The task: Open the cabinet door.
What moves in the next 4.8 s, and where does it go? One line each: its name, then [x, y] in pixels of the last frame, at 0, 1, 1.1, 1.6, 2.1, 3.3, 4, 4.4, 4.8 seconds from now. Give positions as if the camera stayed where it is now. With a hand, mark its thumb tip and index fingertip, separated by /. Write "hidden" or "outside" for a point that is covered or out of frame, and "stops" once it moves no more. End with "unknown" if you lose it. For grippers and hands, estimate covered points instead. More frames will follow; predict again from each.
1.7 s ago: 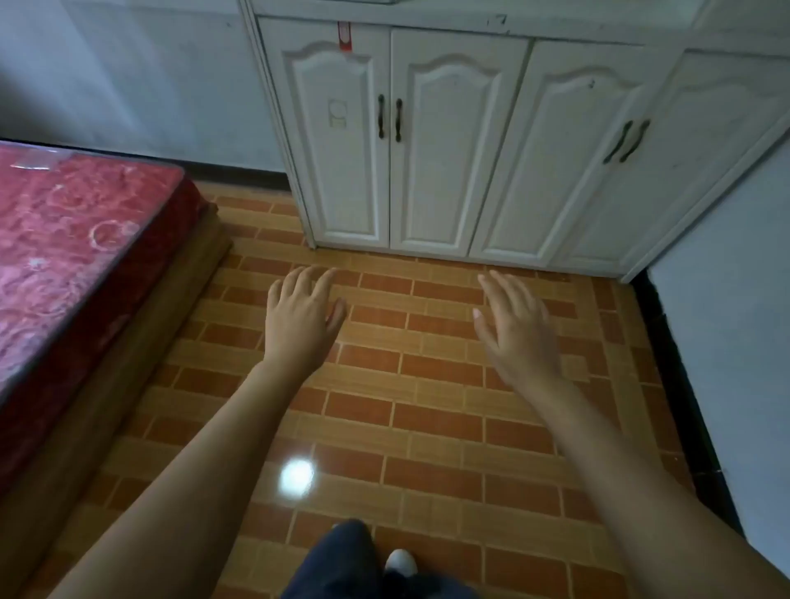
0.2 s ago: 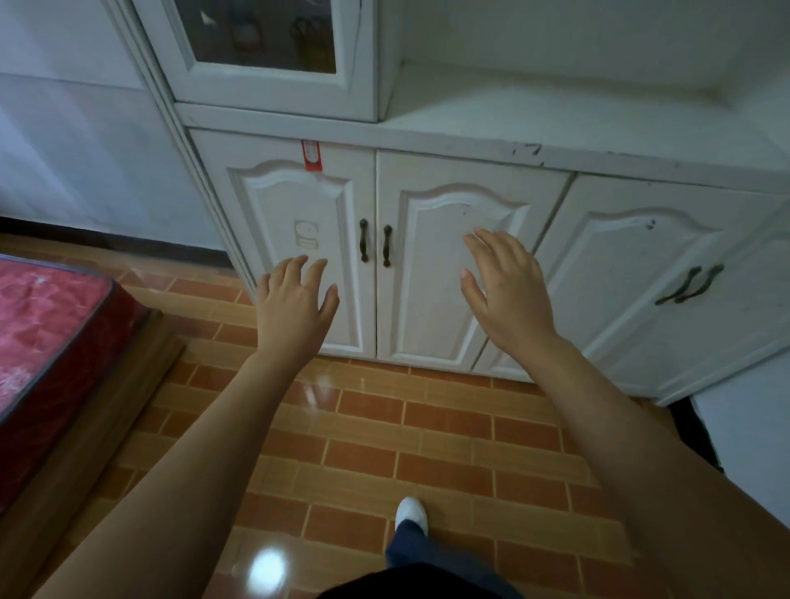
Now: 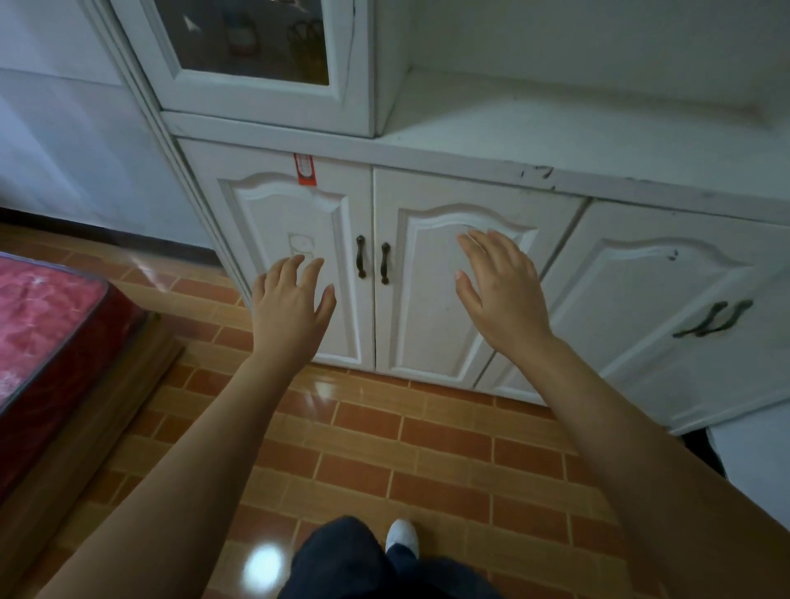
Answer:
white glass-paned cabinet door: [253, 56] [253, 56] [253, 56] [253, 56] [253, 56] outside outside outside outside
left hand: [328, 287]/[314, 264] [310, 192]/[298, 175] [311, 180]/[298, 166] [311, 76]/[289, 47] outside outside outside outside outside
right hand: [459, 270]/[464, 239] [403, 177]/[404, 162] [401, 167]/[403, 153] [402, 77]/[401, 57] outside [375, 17]/outside stops

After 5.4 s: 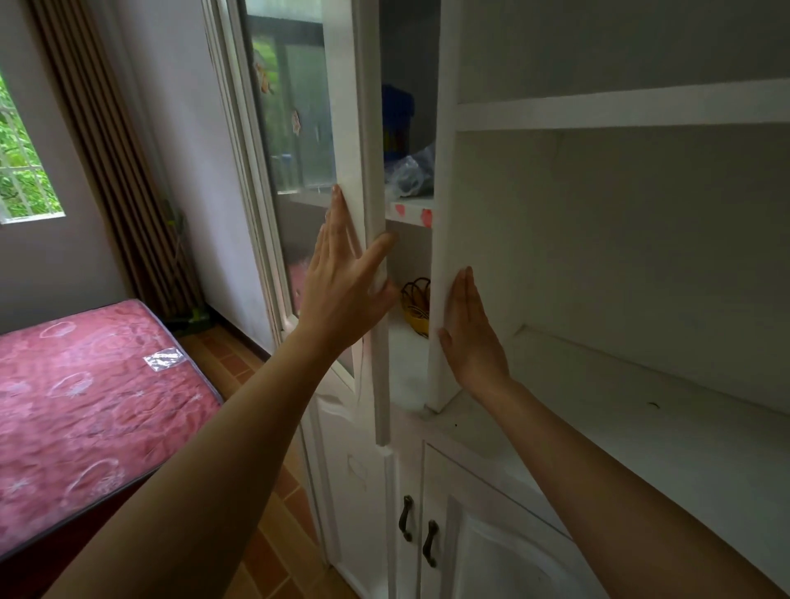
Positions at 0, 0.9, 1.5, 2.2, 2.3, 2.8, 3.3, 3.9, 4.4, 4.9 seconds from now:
white glass-paned cabinet door: [309, 185] [261, 196] [230, 211] [170, 216] [159, 214] [152, 215] [133, 208] [202, 136] stops
left hand: [397, 275]/[389, 232] [286, 293]/[249, 225] [241, 291]/[198, 243] [111, 307]/[67, 266] [82, 308]/[34, 268] [56, 348]/[51, 283] [18, 338]/[4, 276] [147, 323]/[123, 279] [285, 306]/[286, 281] [283, 289]/[293, 266]
right hand: [444, 322]/[466, 268] [428, 343]/[439, 286] [420, 347]/[424, 294] [398, 354]/[403, 300] [386, 365]/[388, 311] [350, 390]/[364, 341] [285, 386]/[290, 347] [296, 370]/[301, 340] [351, 334]/[361, 305] [338, 316]/[353, 287]

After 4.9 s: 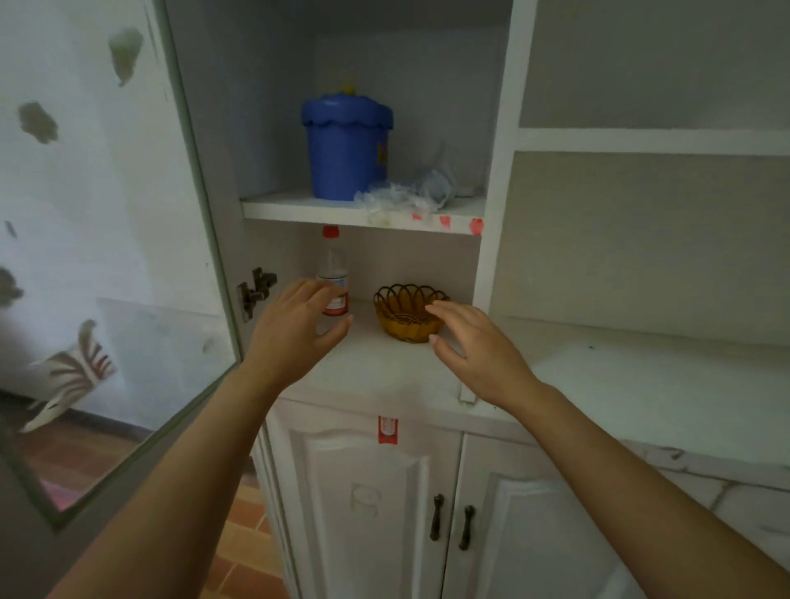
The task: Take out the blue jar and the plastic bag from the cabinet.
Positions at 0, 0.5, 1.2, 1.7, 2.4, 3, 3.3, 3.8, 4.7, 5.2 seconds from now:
blue jar with yellow knob: [348, 146] [348, 146] [348, 146] [352, 150] [350, 150] [326, 146] [317, 145] [315, 147] [315, 148] [305, 130]
clear plastic bag with dark contents: [413, 191] [413, 191] [413, 191] [399, 194] [401, 192] [392, 195] [389, 201] [389, 199] [392, 206] [391, 209]
left hand: [350, 316]/[339, 291] [313, 278]/[302, 249] [330, 174]/[315, 135] [353, 141]/[312, 87] [367, 134]/[311, 91] [344, 126]/[282, 81] [336, 128]/[270, 80] [333, 132]/[266, 82] [337, 135]/[262, 81] [328, 117]/[246, 62]
right hand: [429, 330]/[425, 300] [426, 303]/[427, 263] [417, 192]/[422, 166] [389, 192]/[401, 191] [386, 194]/[395, 185] [382, 194]/[391, 193] [377, 222]/[392, 198] [390, 204]/[396, 198] [410, 229]/[403, 207] [415, 236]/[405, 209]

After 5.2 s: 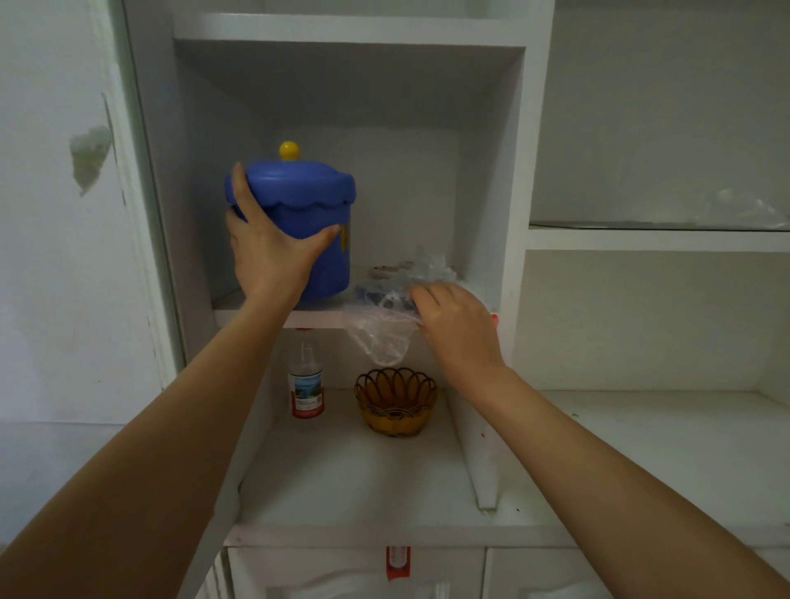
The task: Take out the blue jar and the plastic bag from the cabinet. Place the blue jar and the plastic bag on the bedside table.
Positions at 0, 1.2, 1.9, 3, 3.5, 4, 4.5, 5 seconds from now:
clear plastic bag with dark contents: [395, 306] outside hidden hidden hidden hidden hidden hidden
right hand: [430, 336]/[420, 310] outside unknown

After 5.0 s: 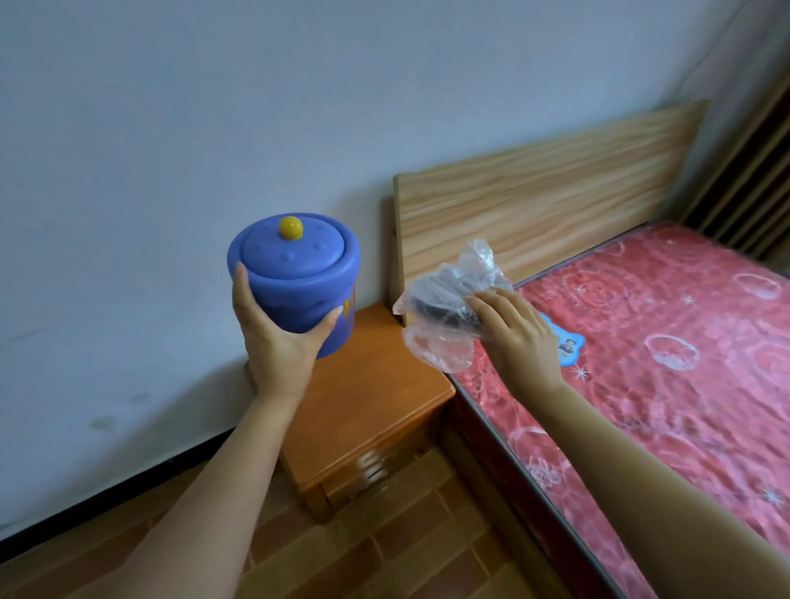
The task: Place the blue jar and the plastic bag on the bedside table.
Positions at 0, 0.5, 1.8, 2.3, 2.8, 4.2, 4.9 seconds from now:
blue jar with yellow knob: [298, 282] [344, 247] [332, 344] [324, 344] [318, 341] [316, 326] [315, 325]
clear plastic bag with dark contents: [448, 304] [437, 265] [378, 348] [373, 352] [375, 351] [369, 334] [369, 333]
left hand: [338, 307]/[242, 261] [358, 272]/[280, 248] [339, 349]/[295, 346] [332, 351]/[284, 355] [330, 359]/[283, 370] [327, 344]/[289, 342] [325, 346]/[290, 343]
right hand: [489, 313]/[475, 297] [467, 263]/[454, 255] [390, 348]/[386, 342] [388, 365]/[382, 352] [390, 374]/[383, 348] [374, 347]/[373, 328] [381, 344]/[380, 324]

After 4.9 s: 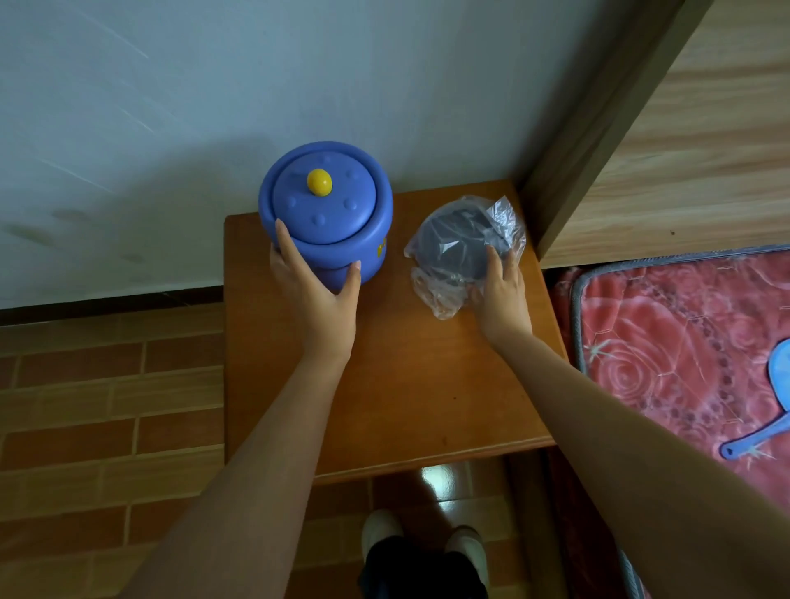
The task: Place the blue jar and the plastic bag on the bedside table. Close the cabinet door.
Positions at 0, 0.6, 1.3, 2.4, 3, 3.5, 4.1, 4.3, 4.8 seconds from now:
left hand: [356, 258]/[279, 225] [337, 281]/[272, 242] unknown
right hand: [477, 282]/[494, 238] [495, 274]/[499, 232] unknown

